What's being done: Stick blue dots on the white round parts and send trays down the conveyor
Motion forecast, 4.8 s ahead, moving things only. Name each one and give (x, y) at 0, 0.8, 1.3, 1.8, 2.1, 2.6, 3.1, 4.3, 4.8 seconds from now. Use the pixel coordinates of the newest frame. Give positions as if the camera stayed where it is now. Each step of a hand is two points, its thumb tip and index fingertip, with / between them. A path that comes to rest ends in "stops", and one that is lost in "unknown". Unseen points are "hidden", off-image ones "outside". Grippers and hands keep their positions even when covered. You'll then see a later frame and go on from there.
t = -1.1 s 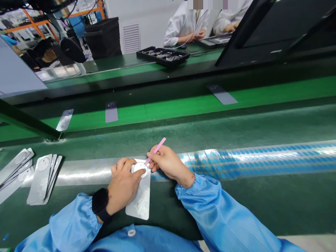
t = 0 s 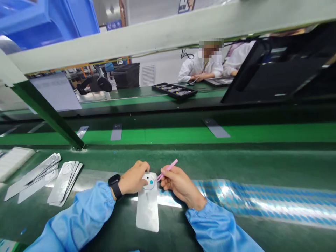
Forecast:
pink tweezers: (167, 169) (168, 170) (173, 176) (172, 176) (172, 176) (161, 172) stops
silver phone back panel: (148, 203) (95, 127) stops
silver phone back panel: (117, 132) (130, 166) (140, 194) (145, 205) (147, 209) (147, 212) stops
blue dot sticker: hidden hidden hidden hidden (160, 193) (152, 189) (152, 189) (151, 189) (146, 176)
left hand: (143, 180)/(147, 173) (113, 129)/(113, 125) (134, 191)/(136, 189) (145, 200)/(146, 187) (148, 207)/(148, 189) (149, 211)/(148, 192) (148, 210)/(147, 193) (147, 209)/(151, 195) (146, 205)/(151, 193)
right hand: (156, 169)/(162, 175) (159, 168)/(163, 173) (162, 179)/(167, 182) (161, 179)/(166, 184) (160, 176)/(167, 184) (153, 174)/(156, 180) (153, 175)/(156, 180) (153, 175)/(155, 179) (152, 172)/(157, 176)

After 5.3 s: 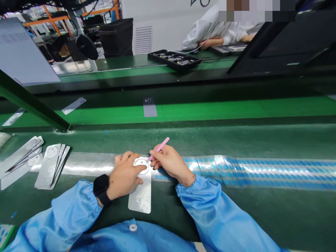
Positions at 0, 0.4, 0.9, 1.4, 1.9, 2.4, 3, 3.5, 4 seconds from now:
pink tweezers: (159, 149) (162, 147) (176, 142) (167, 152) (169, 155) (167, 159) (167, 156) (154, 152) (154, 152)
silver phone back panel: (140, 186) (133, 150) (65, 113) stops
silver phone back panel: (150, 107) (150, 107) (143, 100) (130, 105) (132, 183) (136, 187) (138, 191) stops
blue dot sticker: (135, 144) (132, 136) hidden hidden hidden hidden hidden hidden hidden
blue dot sticker: hidden hidden hidden hidden hidden (158, 176) (155, 176) (145, 170) (144, 170)
left hand: (139, 180)/(145, 170) (125, 140)/(127, 135) (144, 110)/(138, 106) (125, 109)/(128, 104) (129, 172)/(131, 168) (138, 181)/(139, 166) (142, 185)/(143, 168) (142, 186)/(142, 170) (142, 185)/(142, 171)
right hand: (146, 150)/(151, 155) (153, 146)/(155, 152) (164, 140)/(167, 145) (158, 155)/(161, 158) (159, 158)/(163, 161) (156, 164)/(161, 166) (152, 157)/(160, 164) (146, 156)/(149, 161) (145, 156)/(148, 161)

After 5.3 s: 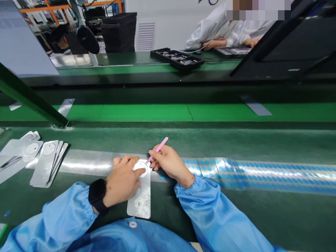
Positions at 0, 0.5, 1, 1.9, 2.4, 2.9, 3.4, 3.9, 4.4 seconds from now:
pink tweezers: (158, 150) (157, 150) (157, 149) (161, 147) (162, 148) (174, 148) (173, 146) (172, 146) (161, 154)
silver phone back panel: (140, 190) (140, 190) (140, 190) (76, 92) stops
silver phone back panel: (44, 163) (44, 163) (44, 163) (45, 163) (46, 164) (68, 169) (137, 188) (138, 191) (140, 192)
blue dot sticker: hidden hidden hidden hidden hidden hidden hidden (160, 160) (148, 170)
left hand: (139, 181)/(144, 173) (138, 181)/(143, 171) (137, 182)/(143, 173) (99, 96)/(100, 94) (59, 161)/(59, 156) (78, 154)/(67, 142) (137, 174)/(138, 161) (142, 178)/(143, 164) (146, 179)/(145, 166)
right hand: (145, 151)/(151, 155) (146, 152)/(150, 157) (146, 152)/(150, 156) (154, 146)/(157, 151) (150, 147)/(156, 153) (161, 149)/(166, 153) (162, 149)/(165, 152) (161, 147)/(165, 152) (149, 156)/(153, 161)

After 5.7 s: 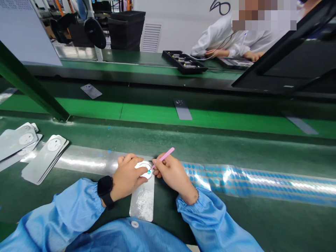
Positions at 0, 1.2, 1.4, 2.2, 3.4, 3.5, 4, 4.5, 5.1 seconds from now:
pink tweezers: (163, 157) (165, 157) (164, 156) (190, 150) (174, 153) (174, 153) (162, 159) (160, 158) (159, 158)
silver phone back panel: (142, 193) (147, 190) (147, 191) (125, 104) (107, 102) stops
silver phone back panel: (183, 110) (183, 110) (183, 110) (183, 110) (140, 176) (138, 189) (137, 195) stops
blue dot sticker: hidden hidden hidden hidden hidden (162, 167) (148, 174) stops
left hand: (145, 180)/(146, 174) (142, 177)/(146, 173) (142, 176)/(146, 173) (126, 96)/(127, 93) (127, 163)/(130, 161) (130, 169)/(132, 165) (145, 186)/(143, 170) stops
right hand: (152, 160)/(155, 164) (152, 156)/(156, 161) (152, 157)/(156, 161) (185, 145)/(181, 152) (164, 155)/(166, 160) (163, 154)/(167, 160) (151, 158)/(155, 164) (149, 160)/(152, 166) (148, 161)/(152, 164)

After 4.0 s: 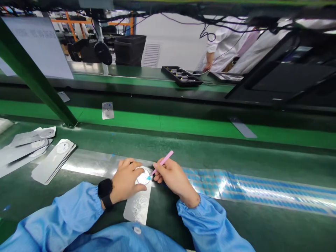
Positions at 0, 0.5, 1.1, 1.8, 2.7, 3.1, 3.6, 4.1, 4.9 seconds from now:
pink tweezers: (162, 163) (160, 163) (160, 163) (160, 163) (159, 164) (162, 162) (161, 162) (166, 160) (182, 155)
silver phone back panel: (138, 196) (140, 199) (140, 200) (140, 201) (139, 201) (137, 200) (133, 201) (134, 198) (120, 108)
silver phone back panel: (243, 127) (243, 127) (243, 127) (243, 127) (243, 127) (243, 127) (243, 127) (243, 127) (218, 118)
left hand: (145, 191)/(144, 174) (147, 192)/(146, 175) (146, 191)/(146, 175) (146, 191)/(146, 176) (146, 190)/(146, 181) (145, 190)/(146, 181) (143, 188)/(146, 181) (142, 187)/(143, 177) (173, 117)/(185, 116)
right hand: (152, 162)/(156, 168) (150, 164)/(153, 170) (149, 165)/(153, 168) (150, 165)/(153, 169) (150, 167)/(151, 170) (152, 162)/(155, 167) (150, 163)/(153, 167) (156, 158)/(158, 164) (173, 151)/(172, 155)

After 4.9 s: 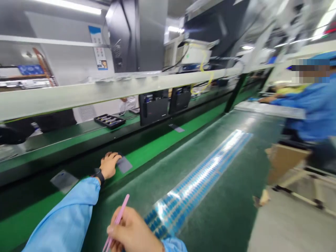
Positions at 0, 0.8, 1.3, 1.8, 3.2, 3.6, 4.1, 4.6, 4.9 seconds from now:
pink tweezers: (118, 221) (126, 196) (123, 214) (128, 222) (118, 239) (105, 240) stops
silver phone back panel: (123, 164) hidden hidden outside outside outside outside outside outside
right hand: (100, 231)/(109, 228) (109, 198)/(119, 213) (114, 219)/(116, 226) (115, 230)/(123, 225) outside outside outside outside outside

